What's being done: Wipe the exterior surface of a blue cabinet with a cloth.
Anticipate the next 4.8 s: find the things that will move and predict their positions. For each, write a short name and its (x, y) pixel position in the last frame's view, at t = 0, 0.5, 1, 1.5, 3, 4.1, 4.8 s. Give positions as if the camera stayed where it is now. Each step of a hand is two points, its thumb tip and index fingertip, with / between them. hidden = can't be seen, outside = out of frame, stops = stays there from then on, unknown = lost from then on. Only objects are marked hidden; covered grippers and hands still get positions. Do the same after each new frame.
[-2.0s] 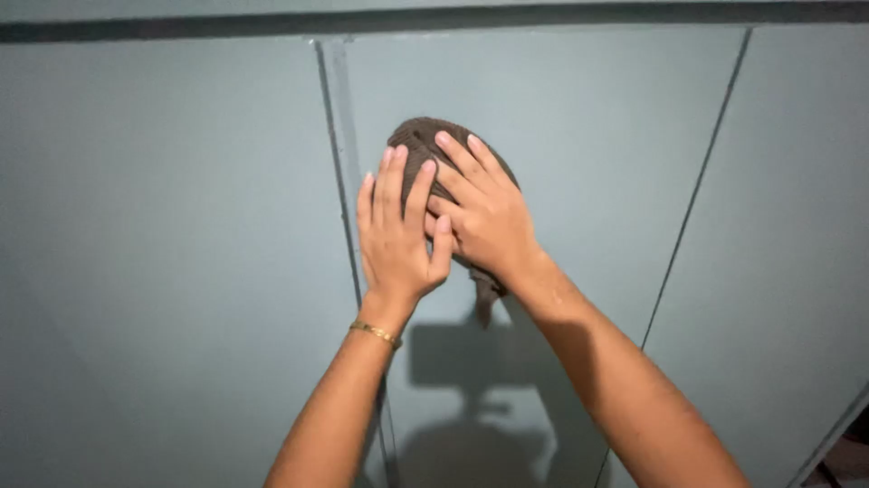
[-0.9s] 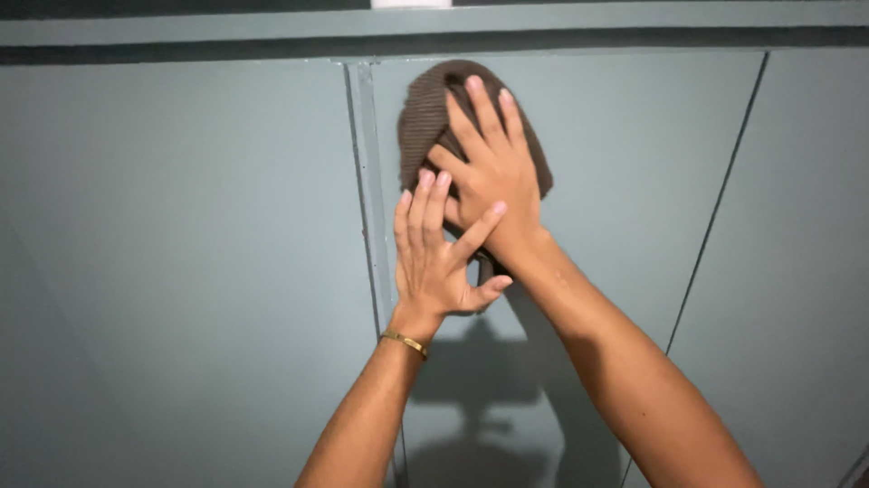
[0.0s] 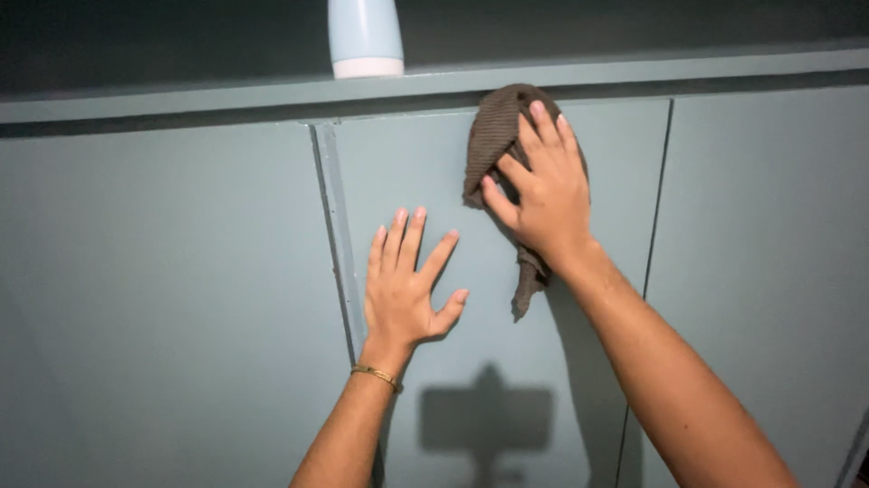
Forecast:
brown cleaning cloth: (525, 168) (560, 195) (483, 211) (486, 251) (599, 190) (512, 284) (525, 284)
left hand: (469, 289)/(458, 232) (493, 320)/(475, 251) (523, 336)/(505, 261) (498, 297)/(486, 237) (469, 286)/(457, 232) (485, 301)/(477, 247) (486, 310)/(480, 258)
right hand: (482, 173)/(495, 154) (519, 195)/(532, 189) (430, 224)/(439, 212) (431, 287)/(427, 258) (554, 189)/(568, 184) (467, 310)/(475, 294) (489, 313)/(487, 299)

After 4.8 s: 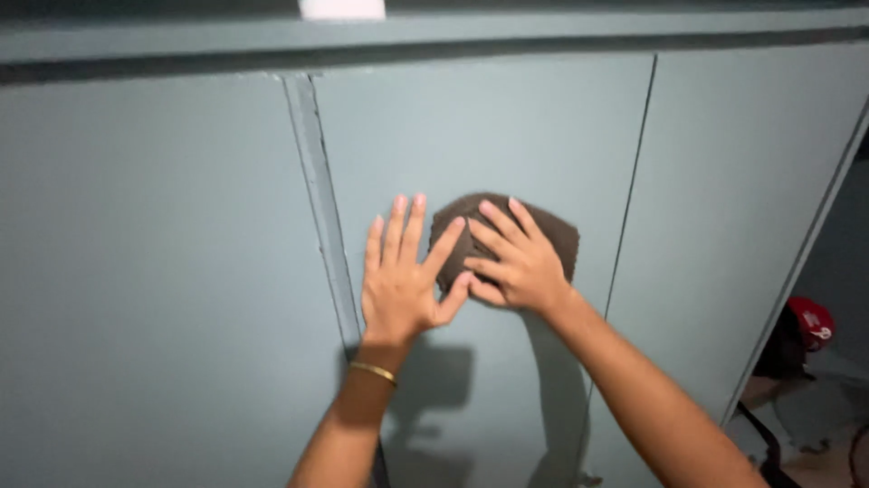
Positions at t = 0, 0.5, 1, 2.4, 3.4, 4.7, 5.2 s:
brown cleaning cloth: (505, 244) (506, 182) (496, 133) (502, 247) (512, 252) (489, 161) (492, 163)
left hand: (468, 271)/(463, 218) (441, 236)/(434, 197) (445, 221)/(425, 170) (463, 257)/(455, 199) (446, 265)/(448, 225) (454, 251)/(435, 202) (459, 250)/(442, 200)
right hand: (468, 274)/(466, 260) (457, 211)/(468, 190) (444, 146)/(454, 130) (459, 254)/(462, 244) (459, 258)/(469, 253) (438, 169)/(445, 156) (441, 166)/(448, 154)

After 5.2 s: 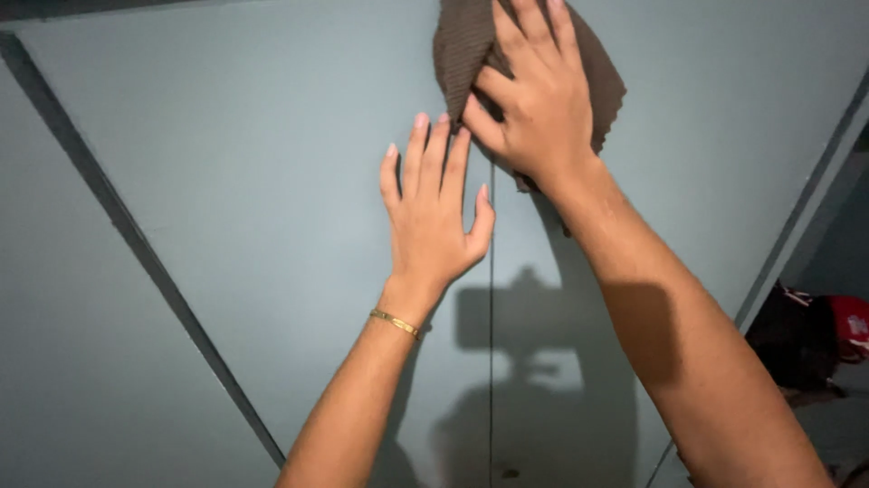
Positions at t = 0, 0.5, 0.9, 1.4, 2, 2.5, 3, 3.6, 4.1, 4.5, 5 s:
brown cleaning cloth: (524, 75) (572, 81) (574, 100) (496, 95) (559, 70) (506, 55) (555, 8) (586, 5) (613, 32) (529, 6) (511, 9)
left hand: (486, 192)/(462, 127) (457, 200)/(443, 137) (508, 235)/(484, 162) (571, 249)/(547, 172) (597, 213)/(584, 144) (527, 183)/(526, 119) (557, 168)/(560, 95) (593, 157)/(597, 82) (583, 161)/(593, 98) (500, 138)/(499, 78) (479, 152)/(487, 86)
right hand: (458, 83)/(467, 67) (511, 97)/(512, 72) (510, 107)/(517, 89) (430, 115)/(443, 105) (494, 100)/(502, 82) (441, 91)/(460, 66) (488, 50)/(503, 21) (518, 51)/(537, 24) (541, 53)/(566, 21) (454, 31)/outside (435, 35)/(457, 8)

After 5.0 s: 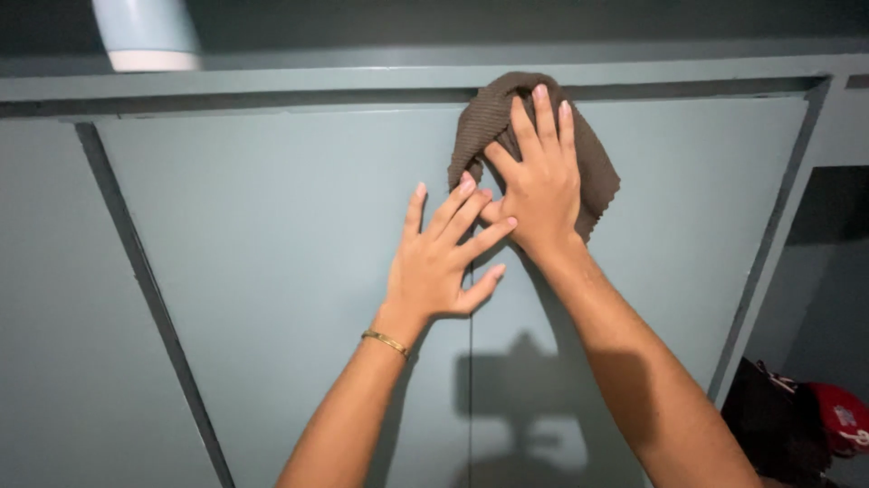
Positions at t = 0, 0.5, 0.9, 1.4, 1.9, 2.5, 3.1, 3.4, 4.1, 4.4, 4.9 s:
brown cleaning cloth: (534, 153) (501, 186) (498, 167) (542, 147) (575, 161) (595, 250) (553, 279) (533, 275) (470, 316) (464, 337) (515, 344)
left hand: (503, 264)/(513, 213) (512, 270)/(508, 215) (507, 235)/(496, 180) (551, 217)/(536, 162) (585, 239)/(572, 184) (585, 322)/(587, 273) (534, 340)/(544, 293) (514, 338)/(521, 290) (478, 383)/(467, 339) (481, 401)/(460, 356) (532, 407)/(515, 362)
right hand: (470, 167)/(489, 148) (447, 204)/(460, 182) (445, 192)/(452, 164) (502, 169)/(500, 149) (531, 172)/(527, 157) (562, 246)/(561, 234) (511, 269)/(526, 262) (477, 283)/(498, 266) (435, 334)/(434, 313) (430, 355)/(425, 332) (481, 364)/(483, 344)

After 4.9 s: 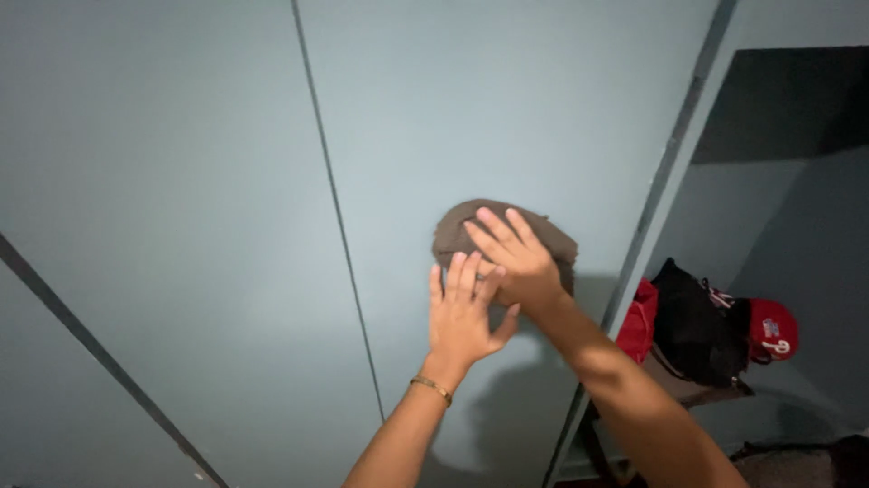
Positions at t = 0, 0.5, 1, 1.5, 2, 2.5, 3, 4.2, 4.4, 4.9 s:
brown cleaning cloth: (504, 249) (562, 252) (554, 298) (496, 290) (456, 167) (414, 56) (361, 113) (383, 215) (396, 238) (413, 253)
left hand: (517, 309)/(503, 267) (567, 310)/(564, 269) (546, 349)/(549, 316) (479, 344)/(481, 311) (436, 237)/(437, 181) (402, 143)/(381, 72) (380, 192)/(346, 132) (398, 277)/(374, 231) (405, 299)/(389, 256) (395, 314)/(394, 275)
right hand: (468, 269)/(471, 250) (524, 268)/(526, 248) (517, 304)/(520, 284) (460, 295)/(459, 276) (403, 169)/(414, 147) (346, 70)/(352, 42) (313, 133)/(300, 102) (345, 235)/(347, 212) (359, 257)/(359, 233) (371, 267)/(371, 241)

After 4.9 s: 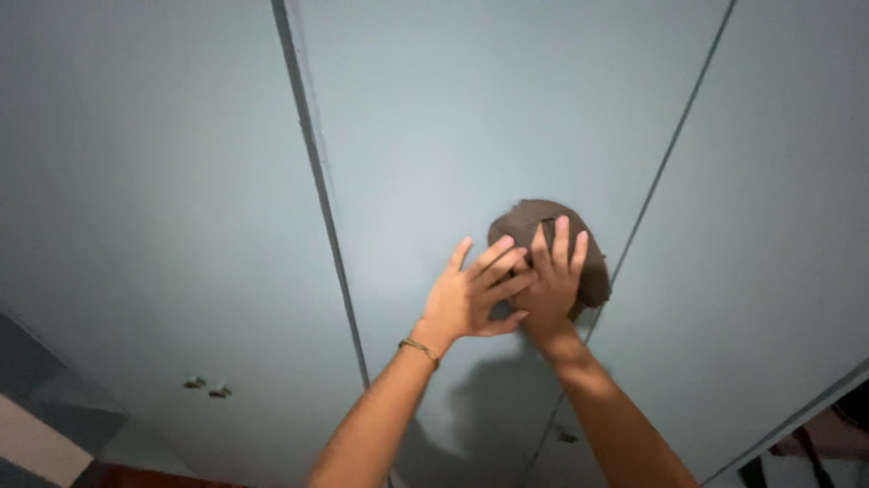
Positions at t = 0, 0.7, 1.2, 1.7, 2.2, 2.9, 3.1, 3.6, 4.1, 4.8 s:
brown cleaning cloth: (550, 255) (635, 121) (699, 42) (602, 86) (541, 156) (495, 247) (517, 261) (561, 294) (608, 179) (661, 34)
left hand: (523, 310)/(534, 272) (602, 208)/(614, 140) (673, 135)/(684, 53) (591, 182)/(581, 109) (554, 243)/(535, 184) (491, 317)/(488, 272) (486, 314)/(488, 282) (501, 303)/(500, 272) (522, 200)/(528, 159) (555, 72)/(533, 36)
right hand: (504, 260)/(510, 236) (557, 131)/(573, 95) (601, 44)/(621, 13) (524, 107)/(529, 69) (492, 197)/(492, 170) (459, 271)/(455, 251) (477, 279)/(471, 256) (508, 294)/(499, 272) (534, 198)/(528, 168) (580, 48)/outside

